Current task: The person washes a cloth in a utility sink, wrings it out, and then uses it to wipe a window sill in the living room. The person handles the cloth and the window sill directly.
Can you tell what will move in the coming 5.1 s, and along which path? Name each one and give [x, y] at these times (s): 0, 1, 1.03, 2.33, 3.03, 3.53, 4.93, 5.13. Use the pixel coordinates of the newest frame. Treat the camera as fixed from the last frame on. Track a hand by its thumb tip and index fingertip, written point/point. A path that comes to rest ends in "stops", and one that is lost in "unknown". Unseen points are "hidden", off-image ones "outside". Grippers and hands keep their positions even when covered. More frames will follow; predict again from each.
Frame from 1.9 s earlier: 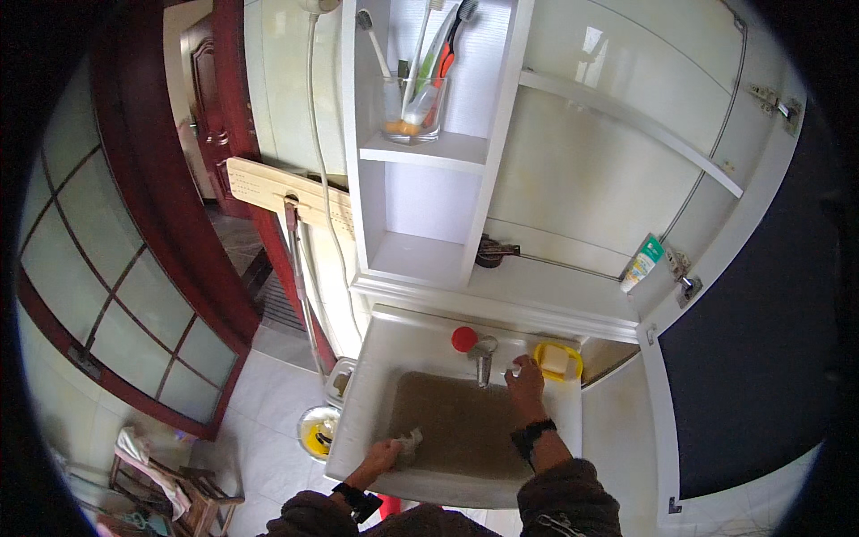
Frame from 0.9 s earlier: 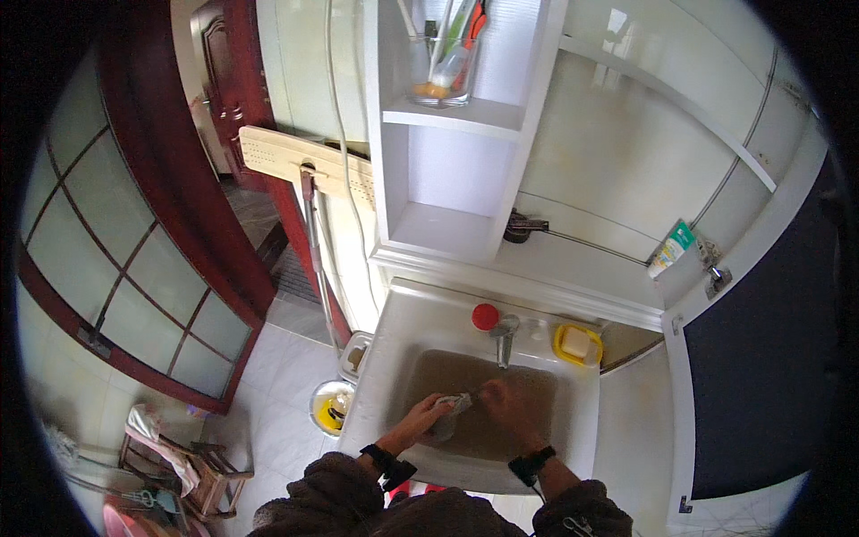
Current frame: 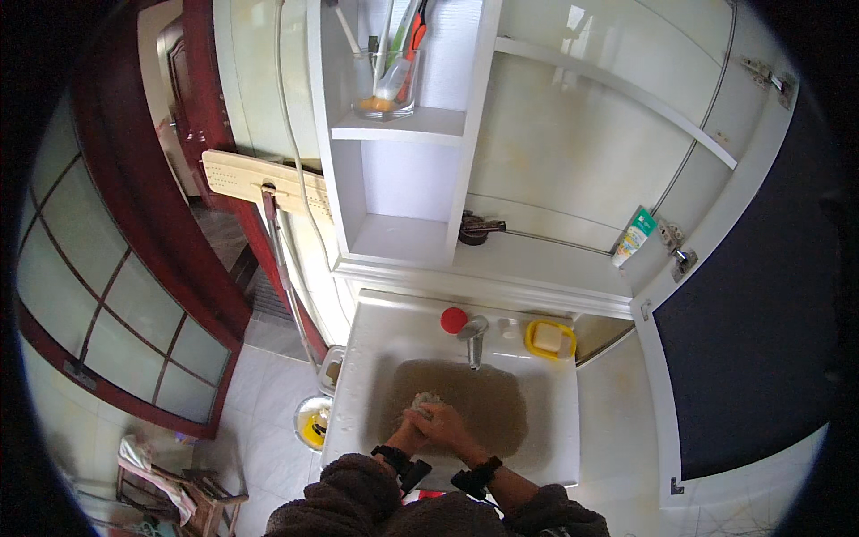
grey cloth: [424, 404] [465, 413] [467, 413] [419, 402] [425, 407] [456, 412] [420, 418] [436, 415]
left hand: [439, 418]/[449, 409] [429, 423]/[433, 422] [428, 422]/[431, 420] [433, 413]/[436, 400] [420, 408]/[436, 412] [414, 413]/[414, 412] [431, 417]/[436, 410] [436, 411]/[439, 402]
right hand: [414, 414]/[417, 407] [464, 407]/[469, 398] [463, 407]/[469, 397] [410, 412]/[412, 401] [409, 414]/[416, 408] [469, 405]/[478, 396] [411, 417]/[413, 411] [441, 411]/[446, 405]

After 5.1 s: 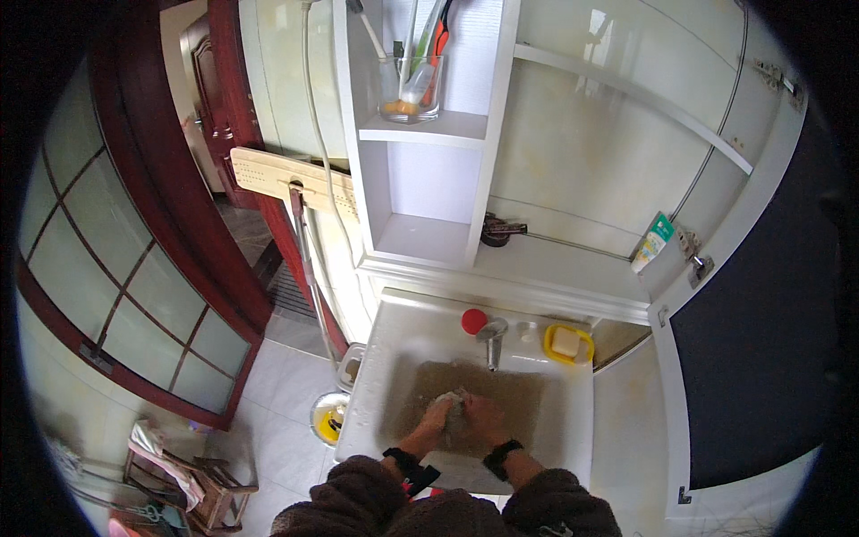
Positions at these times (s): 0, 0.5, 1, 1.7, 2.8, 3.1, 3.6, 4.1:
grey cloth: [452, 415] [456, 406] [454, 412] [466, 418] [464, 400] [469, 402] stops
left hand: [452, 411]/[456, 402] [453, 430]/[457, 417] [439, 387]/[462, 391] [456, 424]/[467, 389] [475, 428]/[460, 409] [468, 426]/[454, 405] [460, 397]/[486, 394] [482, 413]/[482, 412]
right hand: [458, 411]/[463, 406] [444, 418]/[450, 411] [473, 388]/[463, 381] [461, 394]/[465, 381] [452, 395]/[462, 390] [458, 399]/[461, 382] [514, 365]/[480, 366] [463, 360]/[462, 368]

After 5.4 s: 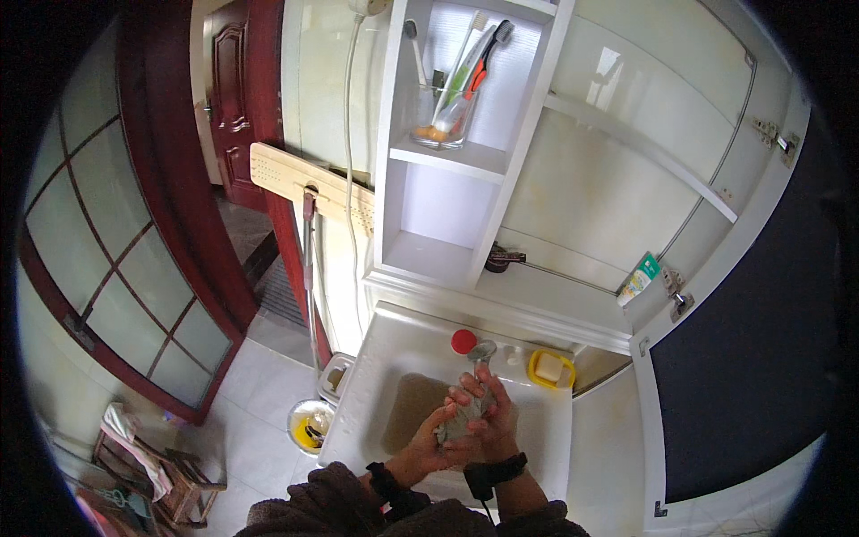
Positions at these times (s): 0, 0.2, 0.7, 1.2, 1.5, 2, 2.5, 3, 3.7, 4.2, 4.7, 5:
grey cloth: [463, 416] [459, 425] [439, 403] [427, 419] [350, 420] [345, 425] [326, 436] [361, 439] [406, 330] [368, 424] [543, 482] [562, 440]
left hand: [450, 406]/[477, 407] [472, 422]/[475, 422] [452, 419]/[444, 416] [440, 429]/[427, 412] [368, 443]/[356, 434] [352, 449]/[325, 425] [285, 441]/[286, 430] [327, 462]/[310, 434] [289, 487]/[293, 484] [302, 479]/[308, 477] [336, 477]/[340, 474] [322, 482]/[323, 481]
right hand: [499, 378]/[481, 378] [465, 382]/[452, 363] [445, 372]/[434, 367] [432, 396]/[439, 378] [458, 375]/[475, 348] [339, 433]/[347, 418] [376, 420]/[372, 430] [339, 460]/[357, 441] [383, 344]/[403, 330] [352, 454]/[361, 435] [517, 493]/[535, 481] [537, 450]/[555, 439]

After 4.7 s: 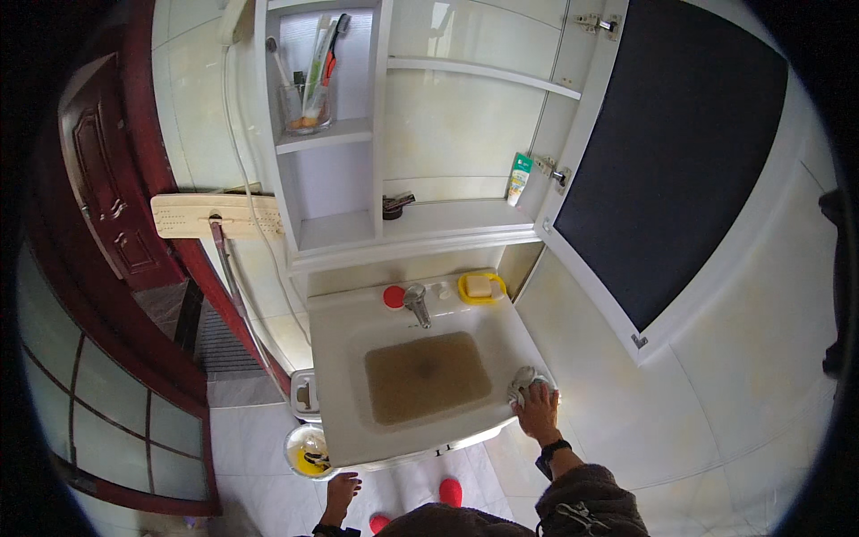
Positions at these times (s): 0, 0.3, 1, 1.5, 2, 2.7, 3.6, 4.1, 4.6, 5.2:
grey cloth: [529, 385] [525, 345] [463, 324] [434, 315] [439, 305] [341, 344] [520, 404] [541, 354] [296, 450] [153, 481]
left hand: [356, 480]/[358, 475] [347, 493]/[348, 492] [360, 496]/[360, 495] [356, 519]/[355, 518] [357, 520]/[352, 515] [345, 528]/[343, 521] [336, 500]/[337, 497] [336, 511]/[333, 509] [250, 498]/[246, 478] [154, 511]/[151, 502]
right hand: [513, 406]/[522, 388] [508, 363]/[518, 347] [468, 336]/[465, 318] [436, 318]/[438, 302] [434, 332]/[435, 313] [326, 365]/[328, 356] [508, 424]/[507, 406] [533, 367]/[532, 350] [287, 451]/[281, 444] [149, 438]/[145, 446]

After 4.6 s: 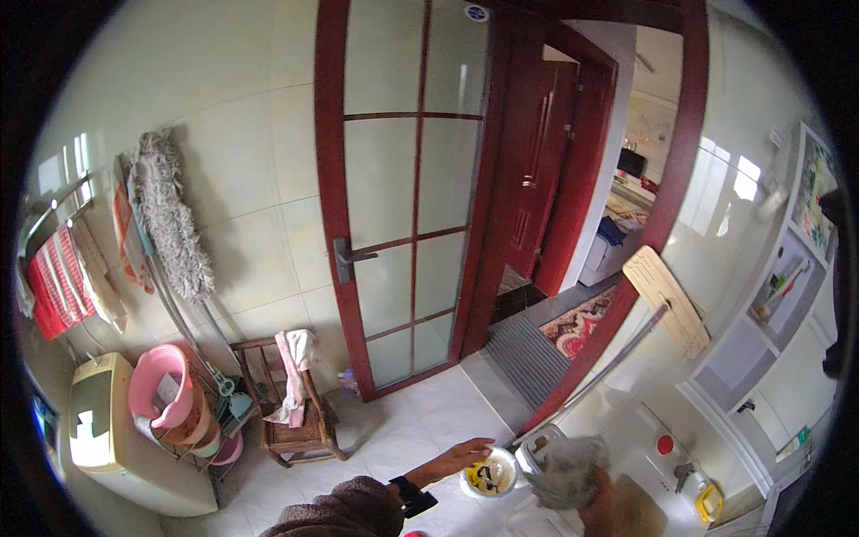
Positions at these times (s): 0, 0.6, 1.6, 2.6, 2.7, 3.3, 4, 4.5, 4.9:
grey cloth: [564, 471] [432, 358] [517, 285] [625, 255] [629, 254] [672, 238] [672, 227] [676, 229] [675, 218]
left hand: [487, 454]/[492, 441] [404, 366]/[406, 359] [490, 274]/[489, 284] [619, 239]/[618, 242] [624, 235]/[625, 238] [661, 246]/[661, 244] [666, 229]/[669, 232] [674, 220]/[674, 223] [676, 212]/[676, 215]
right hand: [564, 466]/[557, 457] [472, 343]/[454, 340] [552, 265]/[546, 278] [640, 270]/[641, 278] [644, 266]/[644, 273] [684, 234]/[680, 236] [681, 219]/[680, 222] [686, 233]/[683, 236] [677, 219]/[673, 224]

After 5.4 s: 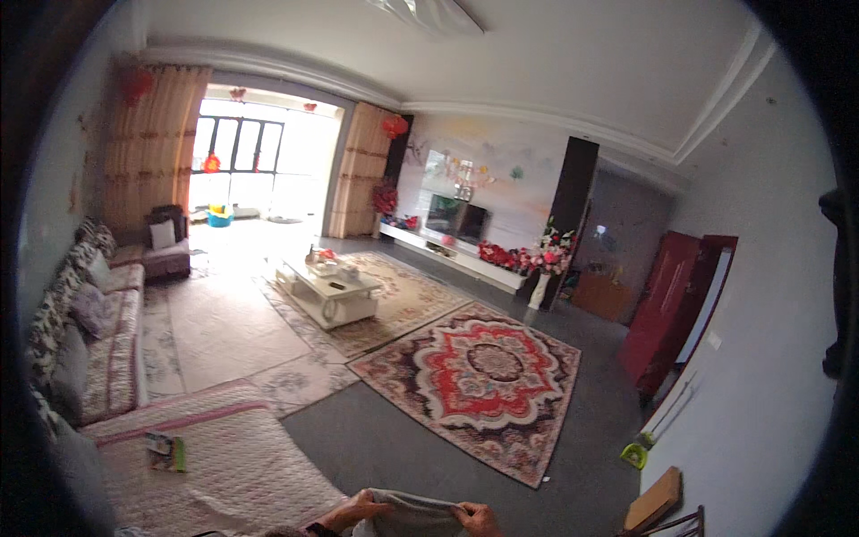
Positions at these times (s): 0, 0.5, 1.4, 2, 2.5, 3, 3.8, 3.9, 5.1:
grey cloth: [413, 516] [471, 424] [462, 326] [438, 279] [425, 259] [416, 248] [401, 238] [400, 240] hidden
left hand: [391, 504]/[390, 508] [448, 402]/[443, 407] [448, 306]/[446, 309] [423, 269]/[422, 270] [413, 253]/[411, 252] [413, 241]/[411, 241] [394, 230]/[394, 232] [392, 231]/[392, 233] [324, 221]/[323, 223]
right hand: [450, 511]/[455, 508] [502, 425]/[503, 430] [479, 322]/[482, 327] [452, 283]/[449, 281] [440, 260]/[440, 262] [425, 245]/[427, 248] [397, 241]/[398, 241] [395, 241]/[395, 242] [355, 224]/[356, 225]

